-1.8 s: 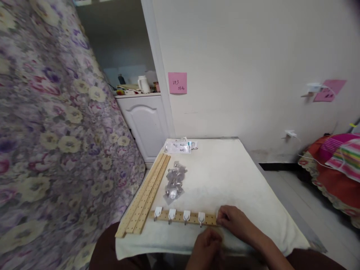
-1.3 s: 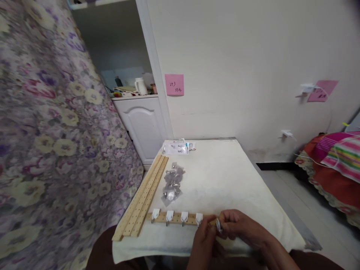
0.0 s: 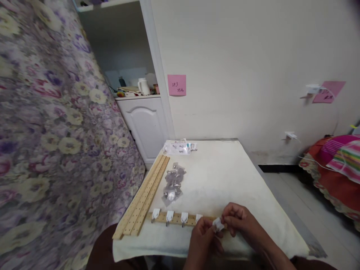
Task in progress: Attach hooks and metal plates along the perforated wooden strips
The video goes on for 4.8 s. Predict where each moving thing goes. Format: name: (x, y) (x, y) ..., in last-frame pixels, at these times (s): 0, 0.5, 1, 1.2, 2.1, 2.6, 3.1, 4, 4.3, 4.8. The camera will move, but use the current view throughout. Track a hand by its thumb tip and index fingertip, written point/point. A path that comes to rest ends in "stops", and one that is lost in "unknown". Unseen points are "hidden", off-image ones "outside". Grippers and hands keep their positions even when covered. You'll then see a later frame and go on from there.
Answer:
left hand: (217, 221)/(215, 228) (219, 229)/(217, 233) (219, 231)/(216, 232) (220, 232)/(217, 232) (219, 232)/(216, 232) (219, 232)/(216, 232) (221, 234)/(219, 234) (219, 235)/(216, 233) (219, 239)/(217, 237) (190, 212)/(191, 214)
right hand: (224, 219)/(225, 218) (220, 222)/(220, 224) (219, 218)/(217, 220) (219, 216)/(216, 218) (219, 217)/(217, 219) (219, 218)/(216, 220) (219, 219)/(217, 220) (227, 206)/(224, 207) (238, 197)/(235, 197) (240, 198)/(237, 198)

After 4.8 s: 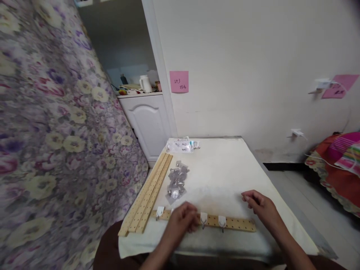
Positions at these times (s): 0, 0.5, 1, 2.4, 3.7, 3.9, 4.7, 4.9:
white plastic hook with metal prong: hidden hidden hidden (237, 224) (246, 223) stops
left hand: (195, 210)/(196, 213) (181, 183)/(182, 187) (179, 179)/(179, 182) (227, 217)/(225, 214) (252, 232)/(250, 237) (251, 231)/(250, 237) (253, 230)/(253, 233) (254, 231)/(254, 234)
right hand: (246, 197)/(242, 197) (245, 198)/(242, 198) (241, 198)/(238, 199) (237, 219)/(235, 219) (246, 218)/(242, 220) (246, 216)/(241, 217) (251, 216)/(244, 217) (253, 217)/(245, 218)

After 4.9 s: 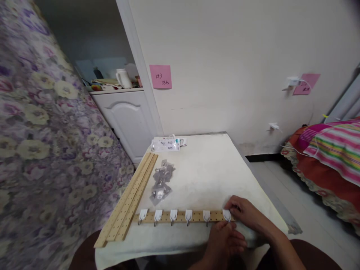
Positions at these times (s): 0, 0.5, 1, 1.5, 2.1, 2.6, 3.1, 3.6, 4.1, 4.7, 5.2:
left hand: (235, 223)/(235, 226) (237, 224)/(236, 226) (233, 223)/(236, 226) (232, 221)/(233, 223) (234, 221)/(233, 221) stops

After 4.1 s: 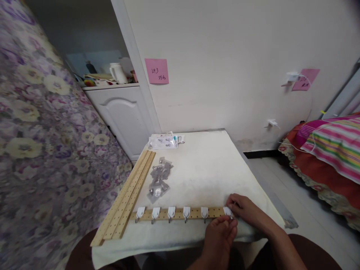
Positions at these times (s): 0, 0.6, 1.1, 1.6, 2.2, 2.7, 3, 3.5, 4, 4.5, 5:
left hand: (230, 222)/(227, 219) (230, 222)/(227, 219) (231, 223)/(228, 219) (230, 222)/(227, 219) (231, 223)/(228, 218) (231, 224)/(228, 218) (232, 223)/(229, 218) (231, 224)/(228, 219) (230, 226)/(227, 222) (221, 231)/(218, 227) (210, 224)/(208, 224)
right hand: (231, 206)/(230, 210) (233, 210)/(230, 210) (231, 209)/(230, 209) (230, 210)/(230, 210) (231, 210)/(229, 210) (231, 209)/(230, 209) (232, 206)/(230, 208) (228, 211)/(229, 209) (228, 211)/(229, 210) (227, 206)/(228, 207) (214, 206)/(209, 209)

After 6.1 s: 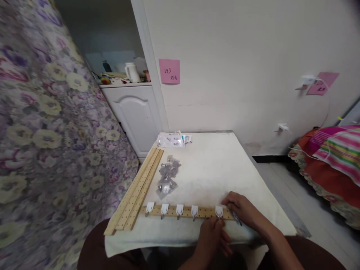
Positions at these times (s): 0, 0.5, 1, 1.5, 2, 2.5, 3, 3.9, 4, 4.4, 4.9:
left hand: (224, 220)/(225, 226) (224, 221)/(226, 227) (224, 222)/(225, 228) (224, 223)/(226, 228) (224, 224)/(226, 227) (224, 226)/(225, 228) (219, 231)/(219, 229) (198, 222)/(198, 227) (198, 221)/(198, 227) (201, 223)/(202, 228) (202, 223)/(203, 229)
right hand: (231, 205)/(224, 206) (227, 208)/(220, 209) (224, 208)/(217, 210) (223, 210)/(219, 210) (220, 212)/(218, 210) (220, 212)/(218, 209) (225, 195)/(225, 197) (199, 207)/(193, 209) (200, 208)/(194, 209) (203, 208)/(198, 209) (203, 209)/(199, 210)

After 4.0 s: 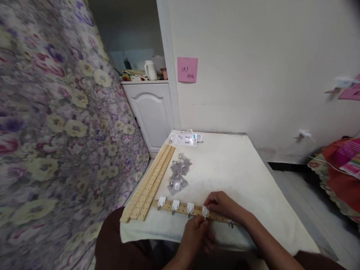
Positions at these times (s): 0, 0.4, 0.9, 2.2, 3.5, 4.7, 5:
left hand: (209, 221)/(209, 226) (212, 223)/(213, 228) (213, 223)/(214, 229) (213, 227)/(213, 232) (192, 218)/(195, 226) (193, 219)/(195, 219) (193, 219)/(195, 220)
right hand: (211, 207)/(205, 208) (215, 208)/(209, 209) (215, 209)/(211, 209) (212, 214)/(211, 208) (198, 207)/(191, 208) (201, 206)/(194, 208) (202, 206)/(195, 208)

